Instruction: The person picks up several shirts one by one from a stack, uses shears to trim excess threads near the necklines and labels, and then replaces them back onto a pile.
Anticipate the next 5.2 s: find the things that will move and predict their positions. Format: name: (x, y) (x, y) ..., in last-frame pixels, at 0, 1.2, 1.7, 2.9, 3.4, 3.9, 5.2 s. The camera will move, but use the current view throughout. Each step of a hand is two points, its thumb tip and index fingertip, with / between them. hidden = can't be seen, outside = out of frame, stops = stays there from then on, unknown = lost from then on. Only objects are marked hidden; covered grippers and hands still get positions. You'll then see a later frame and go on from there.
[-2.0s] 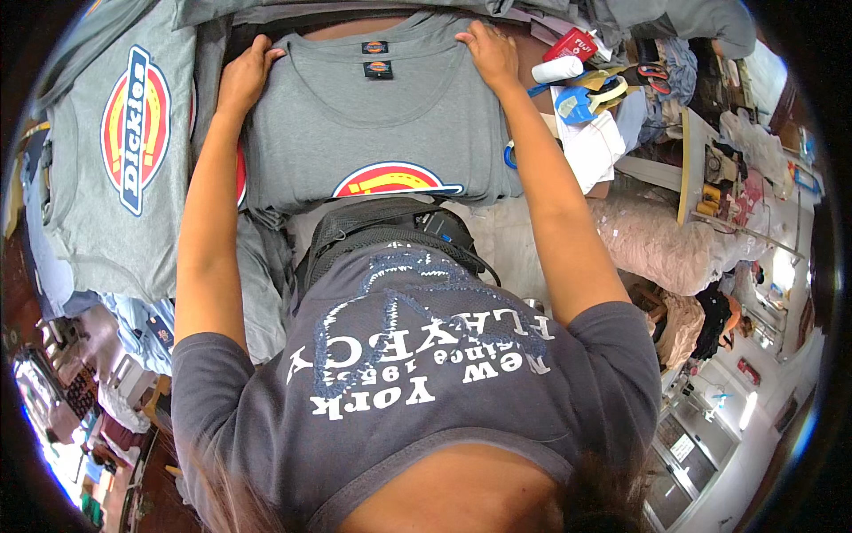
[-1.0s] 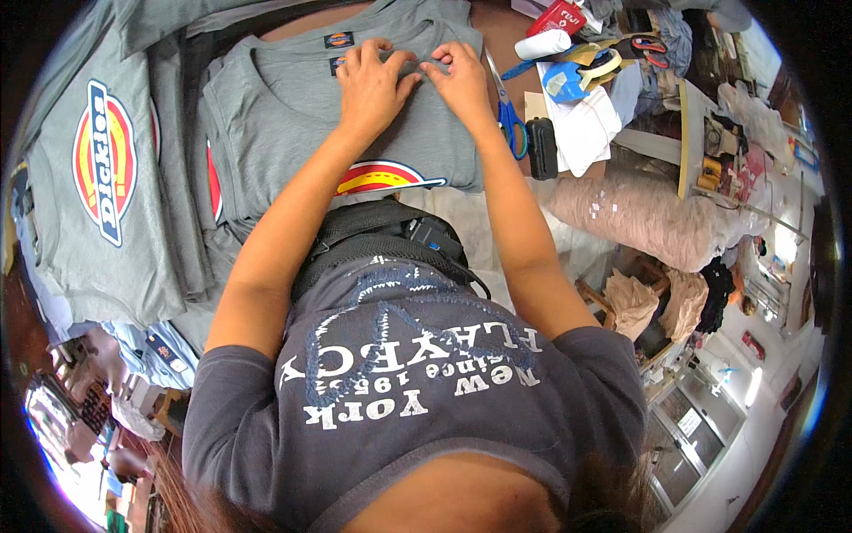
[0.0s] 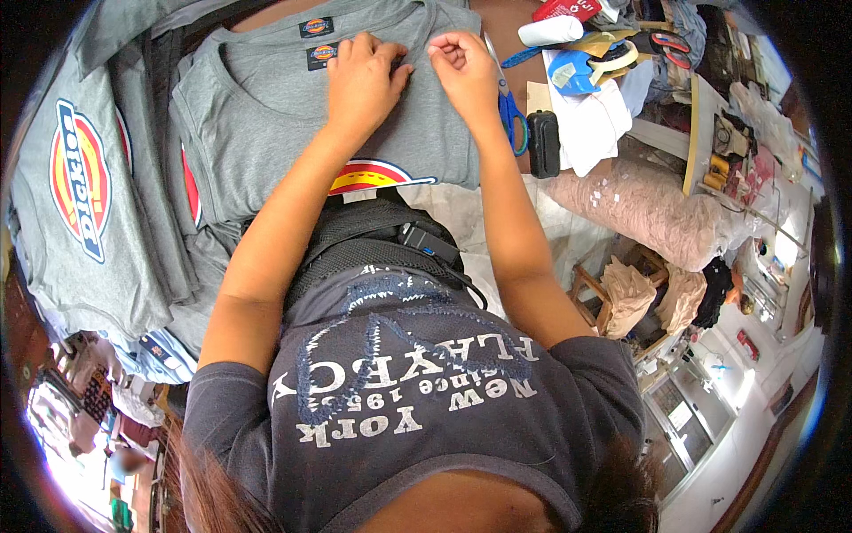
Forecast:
grey Dickies tank top: (339, 136) (347, 146) (349, 147) (355, 148) (352, 151) (334, 168) (334, 176)
left hand: (409, 71)/(404, 50) (420, 82)/(421, 76) (420, 87)/(420, 79) (416, 76)/(422, 78) (419, 90)/(418, 89) (421, 128)/(422, 124) (410, 151)/(410, 143)
right hand: (433, 52)/(438, 45) (434, 83)/(439, 81) (434, 87)/(439, 85) (433, 80)/(431, 80) (446, 83)/(422, 60) (449, 121)/(450, 102) (455, 137)/(458, 135)

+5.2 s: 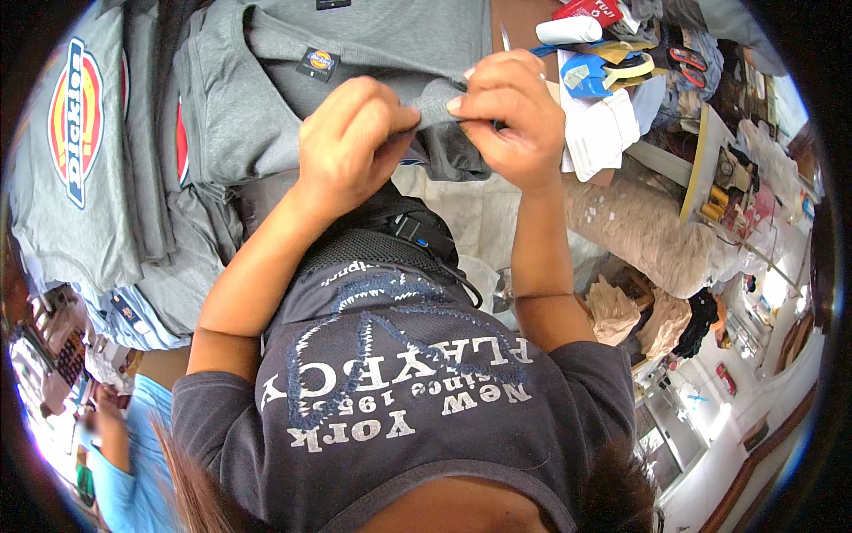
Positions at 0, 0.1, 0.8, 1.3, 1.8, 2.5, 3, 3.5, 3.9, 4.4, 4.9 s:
grey Dickies tank top: (326, 136) (324, 137) (345, 148) (349, 153) (341, 135) (333, 130) (288, 249) (332, 63) (325, 68) (348, 82) (352, 176)
left hand: (410, 121)/(410, 110) (408, 136)/(412, 129) (418, 105)/(425, 104) (397, 92)/(417, 94) (241, 50)/(201, 37) (232, 38)/(243, 38) (38, 258)/(36, 195) (188, 23)/(183, 3) (210, 116)/(197, 110) (235, 106)/(235, 95) (131, 209)/(117, 199)
right hand: (459, 114)/(463, 109) (461, 120)/(465, 120) (456, 87)/(459, 70) (465, 71)/(477, 46) (449, 84)/(477, 73) (464, 36)/(441, 31) (707, 164)/(716, 83) (544, 4)/outside (466, 63)/(481, 49) (527, 69)/(528, 67) (597, 137)/(602, 124)

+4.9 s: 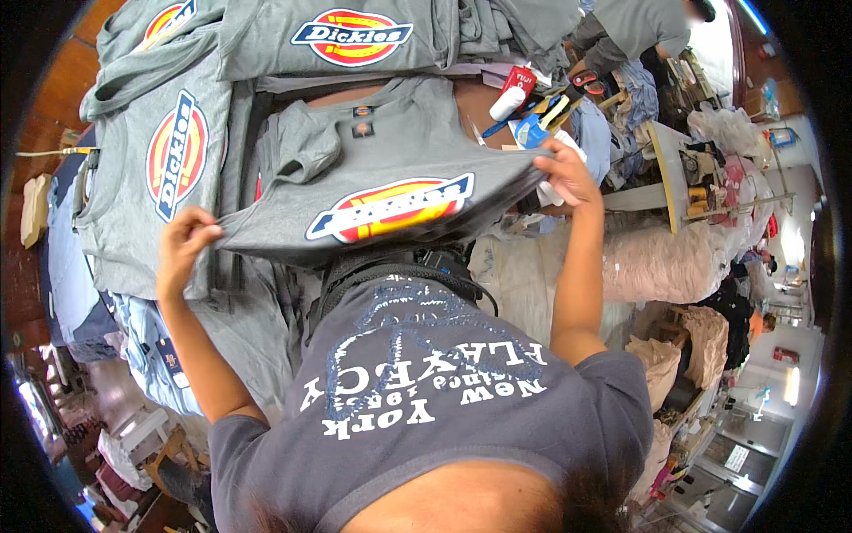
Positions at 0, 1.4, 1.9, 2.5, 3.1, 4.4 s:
grey Dickies tank top: (390, 204) hidden (352, 65) (352, 65) (352, 65) hidden
grey Dickies tank top: (406, 117) (406, 117) (406, 117) (366, 181) (366, 184) (351, 179)

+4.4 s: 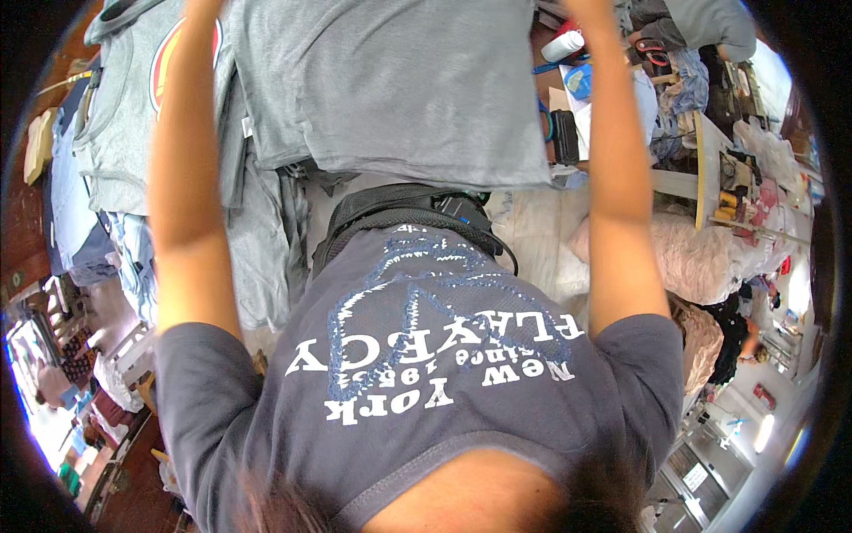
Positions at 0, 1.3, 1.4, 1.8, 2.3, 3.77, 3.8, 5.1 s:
grey Dickies tank top: (393, 87) (402, 72) (402, 71) (409, 80) (410, 68) stops
blue-handled scissors: (546, 120) (546, 120) (546, 120) (546, 120) (546, 120) (483, 150) (483, 150) (466, 145)
left hand: outside (341, 78)/(346, 60) (358, 110)/(361, 91) (336, 110)/(340, 99) (314, 86)/(313, 84) (425, 137)/(414, 129) (426, 136)/(415, 128) (420, 129)/(407, 121)
right hand: outside (486, 78)/(489, 64) (470, 117)/(471, 96) (509, 149)/(521, 135) (496, 143)/(503, 140) (489, 183)/(496, 149) (486, 185)/(495, 150) (464, 180)/(476, 146)

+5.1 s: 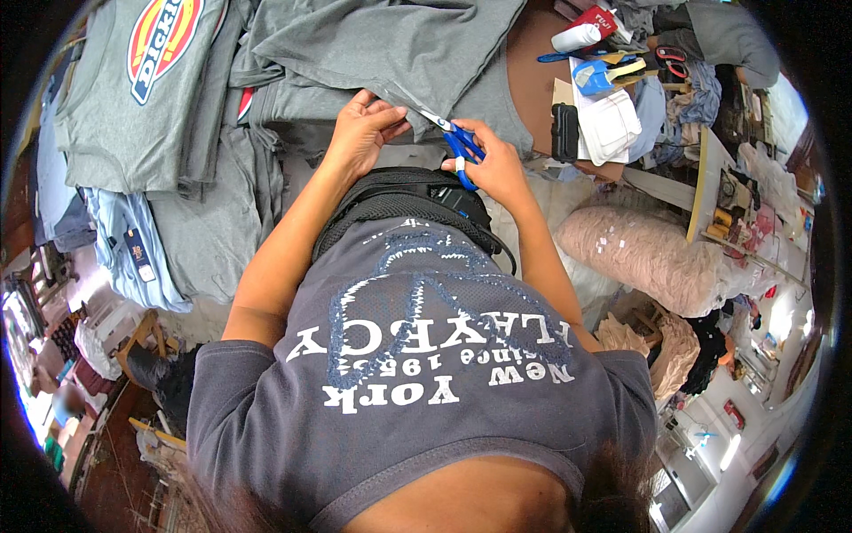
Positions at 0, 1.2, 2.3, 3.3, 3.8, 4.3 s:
grey Dickies tank top: (393, 47) (391, 41) (391, 33) (394, 23) stops
blue-handled scissors: (450, 131) (440, 121) (426, 111) (409, 96) (403, 92) (394, 87)
left hand: (402, 108)/(389, 99) (392, 97)/(376, 88) (378, 86)/(363, 69) (362, 79)/(340, 55) (364, 79)/(342, 54) (350, 74)/(327, 53)
right hand: (447, 166)/(463, 129) (444, 155)/(457, 117) (430, 146)/(445, 109) (415, 133)/(429, 94) (410, 126)/(424, 87) (404, 120)/(415, 81)

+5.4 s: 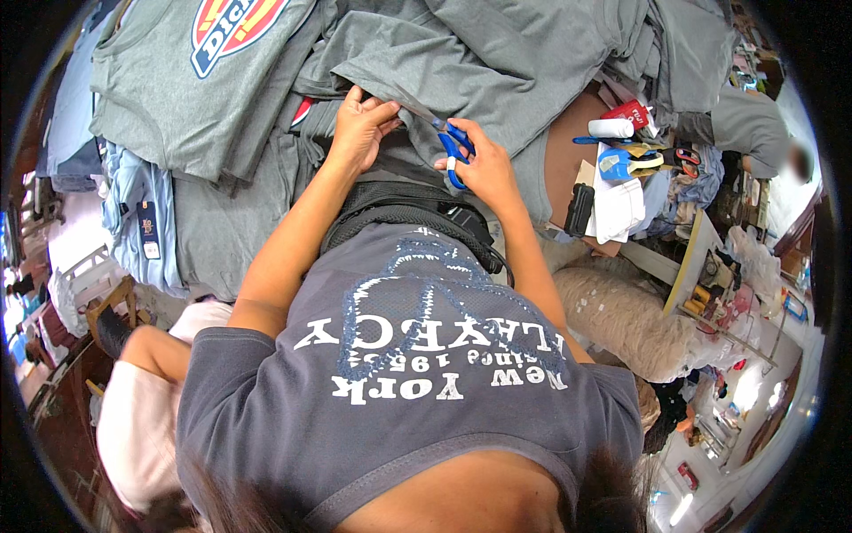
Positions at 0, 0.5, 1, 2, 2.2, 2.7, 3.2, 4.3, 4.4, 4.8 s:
grey Dickies tank top: (459, 60) (458, 60) (462, 64) (461, 71) (461, 70) (461, 71) (459, 69) (456, 84) (452, 83) (440, 77)
blue-handled scissors: (443, 131) (446, 131) (454, 125) (449, 144) (449, 144) (450, 137) (481, 137) (625, 174) (645, 164) (550, 132)
left hand: (399, 105)/(385, 80) (402, 105)/(388, 79) (402, 108)/(393, 89) (405, 113)/(401, 100) (406, 114)/(401, 100) (410, 116)/(404, 104) (386, 89)/(378, 89) (289, 88)/(293, 76) (302, 88)/(298, 71) (298, 81)/(321, 55)
right hand: (440, 164)/(458, 125) (443, 164)/(460, 128) (447, 156)/(461, 128) (444, 178)/(461, 143) (445, 177)/(463, 142) (443, 169)/(463, 136) (472, 152)/(488, 124) (608, 181)/(638, 154) (624, 172)/(654, 144) (549, 147)/(558, 122)

